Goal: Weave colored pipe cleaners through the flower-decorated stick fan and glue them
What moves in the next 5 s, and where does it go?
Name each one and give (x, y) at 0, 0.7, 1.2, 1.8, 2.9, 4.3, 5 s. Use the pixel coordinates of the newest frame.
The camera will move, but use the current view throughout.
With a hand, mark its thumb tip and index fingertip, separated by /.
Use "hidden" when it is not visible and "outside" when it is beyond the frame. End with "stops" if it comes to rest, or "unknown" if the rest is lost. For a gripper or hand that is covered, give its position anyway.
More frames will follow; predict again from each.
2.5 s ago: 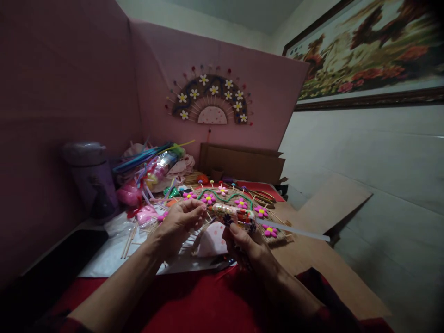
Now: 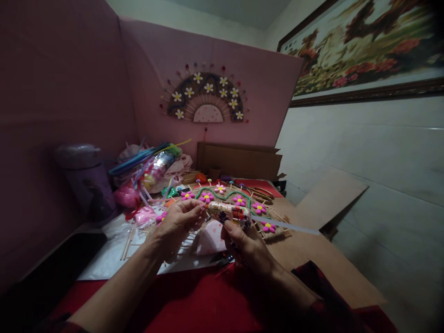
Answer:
floral-patterned hot glue gun: (230, 214) (231, 212) (230, 213) (230, 213) (317, 210) (303, 233) (303, 233)
stick fan with pink flowers: (215, 203) (215, 203) (215, 203) (215, 203) (215, 203) (215, 203) (203, 216)
small pale pipe cleaner coil: (205, 206) (204, 204) (205, 207) (205, 206) (207, 205) (166, 183) (163, 186)
left hand: (207, 207)/(206, 212) (206, 207)/(204, 212) (206, 207)/(206, 213) (207, 207)/(205, 214) (207, 208)/(207, 208) (166, 183)/(167, 182) (165, 184)/(164, 185)
right hand: (228, 222)/(227, 241) (229, 219)/(227, 239) (227, 221)/(225, 239) (227, 221)/(225, 239) (301, 216)/(303, 216) unknown

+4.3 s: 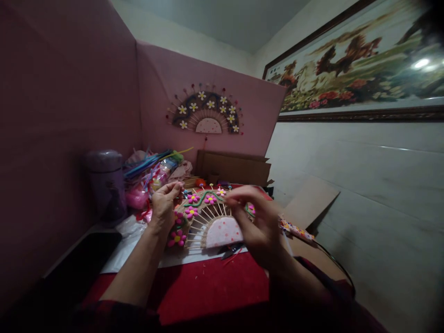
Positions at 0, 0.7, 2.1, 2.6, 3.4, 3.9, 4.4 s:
stick fan with pink flowers: (212, 215) (208, 217) (202, 221) stops

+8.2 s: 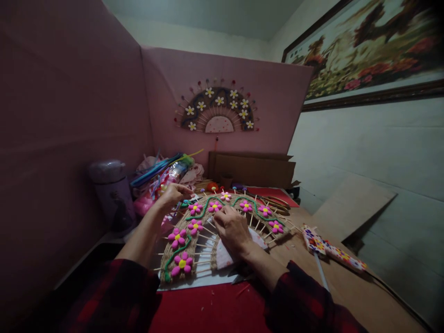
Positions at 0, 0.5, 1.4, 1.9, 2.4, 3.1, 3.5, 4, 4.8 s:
left hand: (197, 198)/(194, 194) (199, 198)/(195, 194) (198, 197)/(195, 193) (199, 197)/(196, 194) (198, 197)/(196, 195) (179, 197)/(180, 197) stops

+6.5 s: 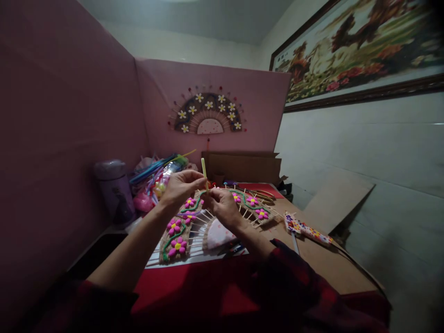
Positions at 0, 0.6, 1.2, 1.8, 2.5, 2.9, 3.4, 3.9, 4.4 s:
yellow-green pipe cleaner: (205, 172) (221, 180) (220, 184) (215, 184) (200, 195) (223, 189) (229, 189) (227, 191) (231, 209)
left hand: (205, 180)/(203, 179) (191, 222)/(196, 224) (170, 210)/(175, 211) (165, 198)/(166, 198) (208, 199)/(203, 204) (211, 198)/(208, 201) (214, 210)/(216, 213) (214, 210)/(212, 219) (207, 213)/(207, 219)
right hand: (203, 192)/(203, 203) (216, 197)/(215, 207) (216, 200)/(216, 209) (217, 200)/(215, 211) (209, 206)/(205, 218) (211, 203)/(211, 209) (217, 199)/(217, 204) (213, 204)/(214, 207) (209, 211)/(209, 216)

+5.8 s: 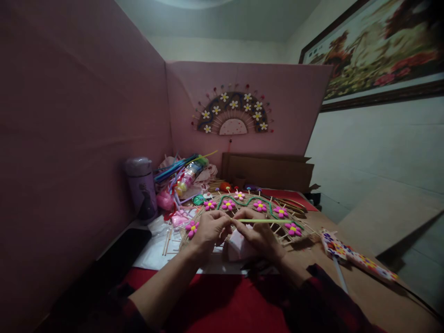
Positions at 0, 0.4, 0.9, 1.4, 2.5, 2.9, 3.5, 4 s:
yellow-green pipe cleaner: (261, 221) (265, 216) (265, 232) (263, 213) (268, 225) (266, 229) (268, 232) (232, 215)
right hand: (233, 221)/(235, 224) (236, 219)/(238, 223) (233, 223)/(234, 227) (237, 221)/(239, 225) (237, 220)/(237, 223) (236, 220)/(234, 221) (238, 217)/(235, 220) (237, 219)/(229, 212)

